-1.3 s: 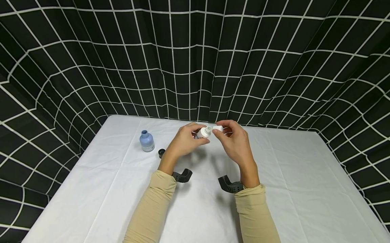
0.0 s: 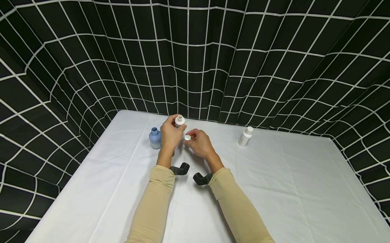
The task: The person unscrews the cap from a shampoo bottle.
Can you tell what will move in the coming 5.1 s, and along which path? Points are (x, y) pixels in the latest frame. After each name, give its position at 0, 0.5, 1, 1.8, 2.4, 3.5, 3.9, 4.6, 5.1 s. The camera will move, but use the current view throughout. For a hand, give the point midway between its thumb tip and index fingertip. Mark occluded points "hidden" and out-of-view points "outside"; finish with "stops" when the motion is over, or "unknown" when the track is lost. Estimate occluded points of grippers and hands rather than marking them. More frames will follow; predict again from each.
white bottle with blue label: (179, 122) (178, 126) (178, 128) (180, 129) stops
white bottle with pale label: (245, 138) (245, 138) (245, 138) (245, 138) (245, 138) (246, 136) (246, 136) (240, 133) (233, 130)
small white screw cap: (250, 130) (250, 130) (250, 130) (250, 130) hidden (250, 128) (250, 130) (246, 126) (239, 123)
left hand: (186, 120) (185, 124) (184, 126) (194, 116) (216, 120) (252, 134) (253, 136) (248, 133) (242, 131)
right hand: (189, 139) (188, 144) (188, 146) (213, 138) (253, 125) (255, 126) (254, 129) (248, 125) (240, 122)

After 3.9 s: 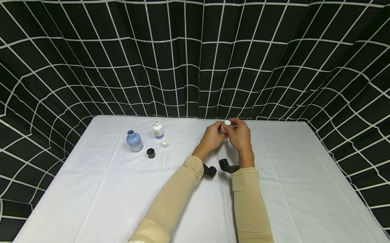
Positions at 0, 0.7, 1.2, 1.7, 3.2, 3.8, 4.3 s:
white bottle with pale label: (224, 130) (217, 127) (209, 125) (204, 125) (200, 127) stops
small white screw cap: (227, 123) (221, 119) (213, 117) (209, 117) (205, 118) (208, 119) (205, 117)
left hand: (231, 129) (226, 126) (218, 125) (213, 124) (211, 129) stops
right hand: (231, 122) (224, 118) (215, 117) (209, 116) (205, 116) (209, 119) (207, 115)

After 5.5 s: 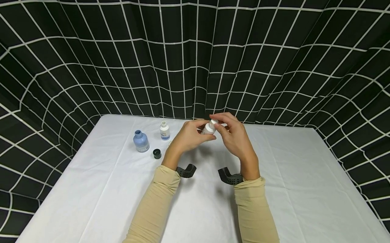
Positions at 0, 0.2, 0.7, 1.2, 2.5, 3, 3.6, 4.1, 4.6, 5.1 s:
white bottle with pale label: (208, 129) (209, 129) (210, 130) (207, 129) (208, 129) (209, 130) (207, 127) (210, 123) (225, 120) (227, 126)
small white screw cap: (214, 122) (215, 121) (216, 122) (212, 120) (214, 121) (217, 122) (221, 120) (230, 119) (242, 121) (239, 134)
left hand: (219, 131) (219, 130) (220, 131) (216, 130) (217, 130) (220, 132) (216, 129) (219, 124) (233, 120) (233, 126)
right hand: (216, 120) (217, 119) (219, 122) (216, 118) (215, 118) (215, 122) (221, 118) (234, 118) (245, 121) (243, 135)

